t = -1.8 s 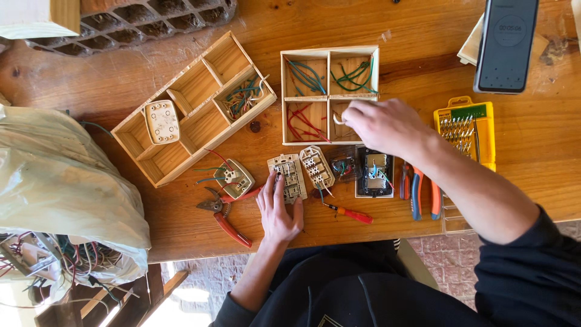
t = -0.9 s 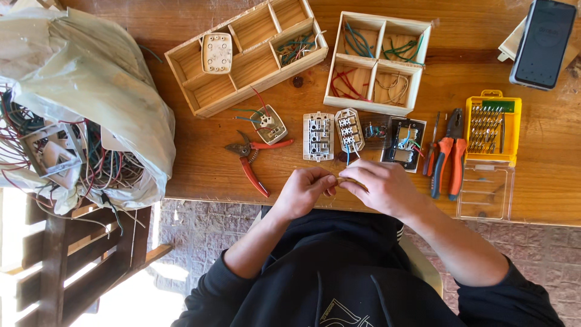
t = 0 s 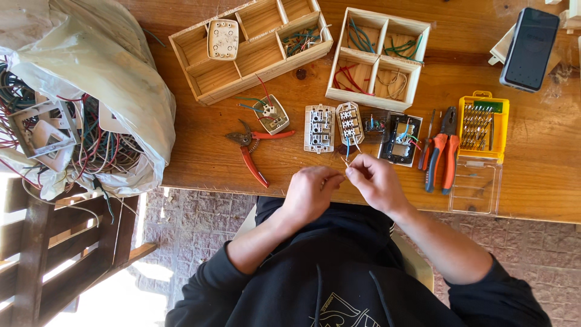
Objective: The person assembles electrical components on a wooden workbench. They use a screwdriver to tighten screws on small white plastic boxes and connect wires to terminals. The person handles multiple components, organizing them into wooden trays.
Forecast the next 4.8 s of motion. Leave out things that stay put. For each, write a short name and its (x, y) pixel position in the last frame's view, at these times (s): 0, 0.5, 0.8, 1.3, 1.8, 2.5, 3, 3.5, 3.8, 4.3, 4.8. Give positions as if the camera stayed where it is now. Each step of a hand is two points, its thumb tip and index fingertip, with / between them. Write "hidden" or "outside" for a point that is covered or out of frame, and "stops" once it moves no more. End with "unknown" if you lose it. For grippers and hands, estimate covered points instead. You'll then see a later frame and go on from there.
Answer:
short white wire: (346, 166) (348, 177) (343, 167) (338, 135) (335, 134) (334, 134) hidden hidden hidden hidden hidden
left hand: (343, 176)/(340, 177) (342, 170)/(345, 167) (337, 168)/(336, 168) (325, 151)/(319, 127) (332, 155)/(320, 127) stops
right hand: (348, 172)/(348, 176) (349, 181)/(353, 182) (347, 168)/(344, 167) (343, 136)/(344, 134) (340, 133)/(339, 134) (337, 133)/(338, 135) (338, 135)/(336, 136) (338, 136)/(333, 136) (338, 134)/(334, 134) (335, 135)/(332, 132) (338, 142)/(333, 133)

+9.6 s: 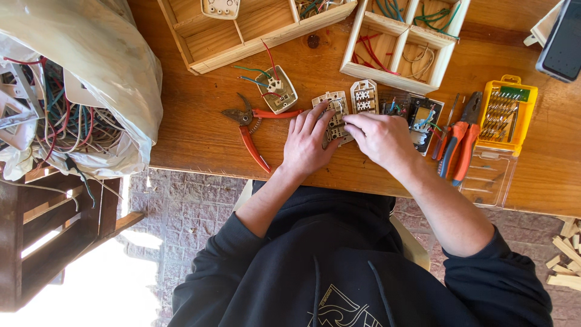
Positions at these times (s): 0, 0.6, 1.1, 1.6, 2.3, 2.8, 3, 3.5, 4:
red-handled screwdriver: (380, 164) (380, 164) (379, 164) (376, 146) (368, 145) stops
left hand: (339, 139)/(333, 109) (335, 138)/(336, 111) (335, 133)/(340, 115) (339, 140)/(340, 129) (332, 143)/(334, 129) stops
right hand: (351, 125)/(344, 119) (356, 141)/(355, 129) (374, 166)/(377, 158) (370, 149)/(370, 141) (360, 150)/(362, 140) (358, 151)/(362, 146) (355, 152)/(360, 147) (356, 153)/(366, 144) (356, 149)/(364, 141)

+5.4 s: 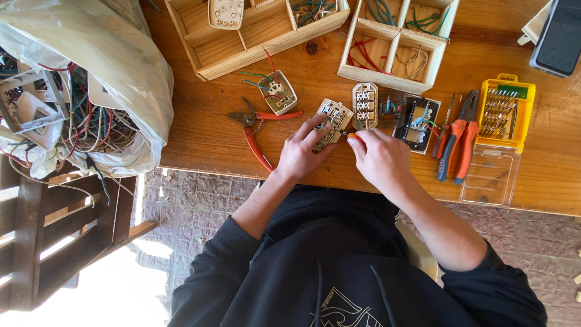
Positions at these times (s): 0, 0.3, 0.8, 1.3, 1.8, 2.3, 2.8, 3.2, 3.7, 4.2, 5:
red-handled screwdriver: (357, 138) (357, 142) (359, 141) (364, 145) (358, 150) (359, 148) (358, 147) (356, 146) (357, 148) (356, 149) (351, 156)
right hand: (350, 139)/(356, 137) (346, 139)/(354, 137) (348, 141)/(355, 135) (356, 147)/(359, 140) (353, 154)/(357, 146) (354, 152)/(359, 144) (353, 148)/(357, 144) (354, 146)/(357, 144) (351, 151)/(355, 143) (349, 153)/(354, 143) (352, 145)/(346, 163)

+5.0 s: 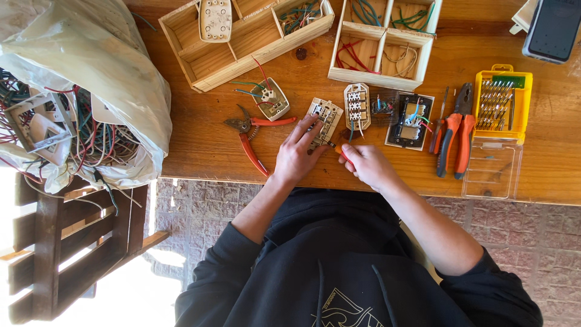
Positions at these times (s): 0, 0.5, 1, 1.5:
red-handled screwdriver: (345, 156) (347, 156) (348, 160) (353, 167)
right hand: (345, 145)/(340, 163) (336, 160)/(343, 152) (339, 151)/(336, 162) (346, 156)/(344, 171)

